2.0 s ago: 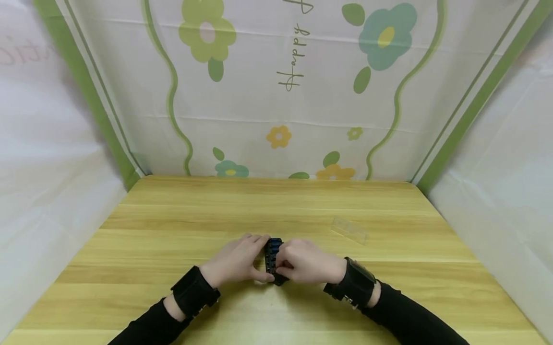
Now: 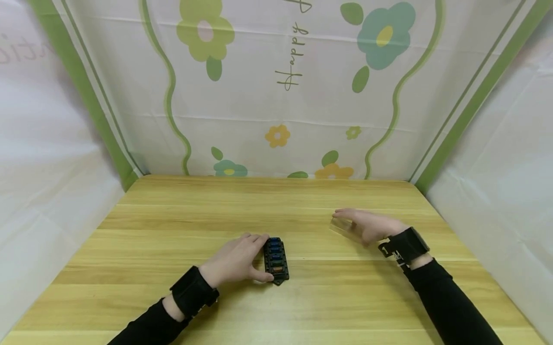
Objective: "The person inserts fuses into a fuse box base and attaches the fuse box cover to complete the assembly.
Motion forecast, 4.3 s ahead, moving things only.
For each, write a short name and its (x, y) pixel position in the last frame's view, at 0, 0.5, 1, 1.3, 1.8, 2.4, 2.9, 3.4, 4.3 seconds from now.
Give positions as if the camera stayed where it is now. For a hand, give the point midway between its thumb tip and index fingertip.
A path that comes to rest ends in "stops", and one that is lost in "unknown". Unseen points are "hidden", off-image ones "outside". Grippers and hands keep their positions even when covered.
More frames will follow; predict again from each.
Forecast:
clear plastic fuse box cover: (347, 229) (342, 233) (339, 233) (337, 234) (336, 233) (331, 229) (328, 227) (325, 228) (306, 233)
right hand: (353, 229) (342, 234) (341, 233) (339, 234) (336, 233) (331, 227) (328, 225) (324, 225) (305, 233)

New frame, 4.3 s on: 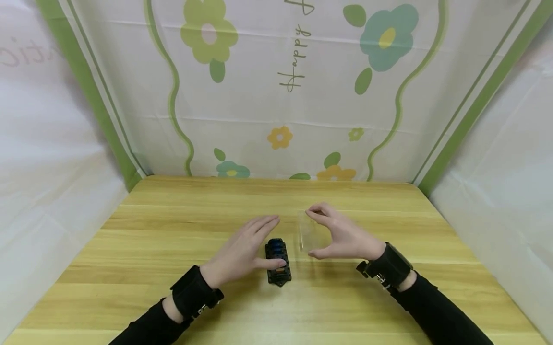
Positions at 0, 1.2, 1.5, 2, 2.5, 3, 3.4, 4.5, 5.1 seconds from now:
clear plastic fuse box cover: (308, 234) (285, 255) (281, 258) stops
left hand: (282, 243) (284, 256) (279, 258) (273, 257) (274, 257) stops
right hand: (307, 234) (286, 254) (283, 259) (277, 259) stops

